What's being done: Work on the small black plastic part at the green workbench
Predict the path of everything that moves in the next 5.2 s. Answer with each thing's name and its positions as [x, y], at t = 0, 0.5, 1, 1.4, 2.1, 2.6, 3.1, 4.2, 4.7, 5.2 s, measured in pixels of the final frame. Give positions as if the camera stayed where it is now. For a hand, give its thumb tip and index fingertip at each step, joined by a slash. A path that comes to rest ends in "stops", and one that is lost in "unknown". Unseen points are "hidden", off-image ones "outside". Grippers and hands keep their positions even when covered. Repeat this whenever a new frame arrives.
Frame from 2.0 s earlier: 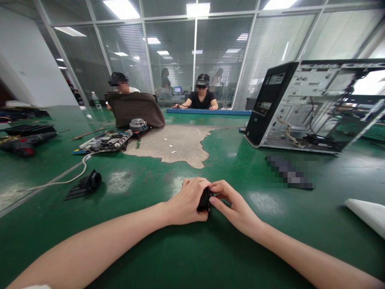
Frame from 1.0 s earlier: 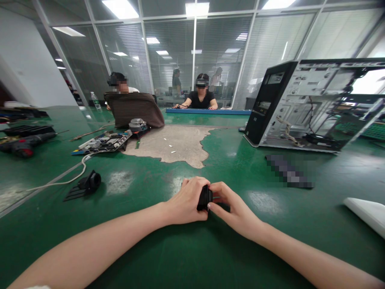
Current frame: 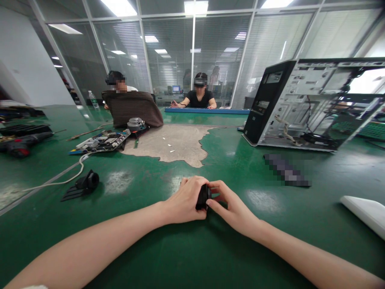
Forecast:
right hand: [209, 201]/[206, 188] [210, 200]/[206, 188] [211, 199]/[208, 191] [211, 203]/[208, 195] [212, 200]/[208, 197] [211, 201]/[207, 195] [211, 201]/[206, 190] [210, 201]/[205, 186] [211, 200]/[206, 186] [211, 201]/[206, 190]

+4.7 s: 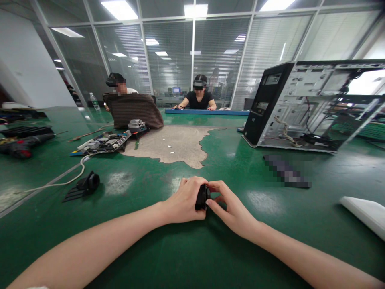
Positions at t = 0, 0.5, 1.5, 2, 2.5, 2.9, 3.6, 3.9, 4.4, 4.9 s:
right hand: [210, 201]/[205, 187] [211, 202]/[205, 191] [211, 202]/[207, 196] [210, 202]/[206, 192] [210, 205]/[204, 190] [212, 205]/[207, 195] [211, 201]/[207, 188] [209, 203]/[207, 192] [211, 203]/[205, 191] [213, 201]/[210, 187]

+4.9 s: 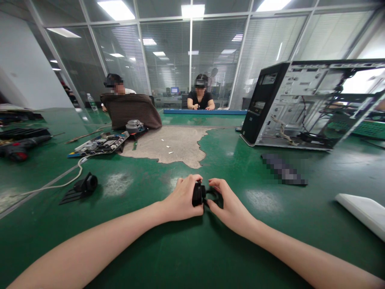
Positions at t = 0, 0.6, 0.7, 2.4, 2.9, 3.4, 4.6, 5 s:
black plastic threaded housing: [198, 194] [193, 187] [192, 189] [98, 206] [204, 195] stops
black plastic ring nut: [211, 196] [218, 203] [220, 202] [204, 196] [211, 193] stops
left hand: [201, 205]/[204, 182] [200, 198]/[196, 174] [197, 202]/[198, 175] [105, 206]/[107, 196] [210, 206]/[216, 180] [212, 213]/[215, 185] [210, 210]/[212, 186] [209, 208]/[213, 185]
right hand: [211, 201]/[208, 187] [215, 213]/[211, 195] [218, 211]/[213, 195] [202, 198]/[202, 197] [210, 192]/[211, 185] [208, 200]/[208, 192] [209, 194]/[210, 192] [209, 201]/[207, 193]

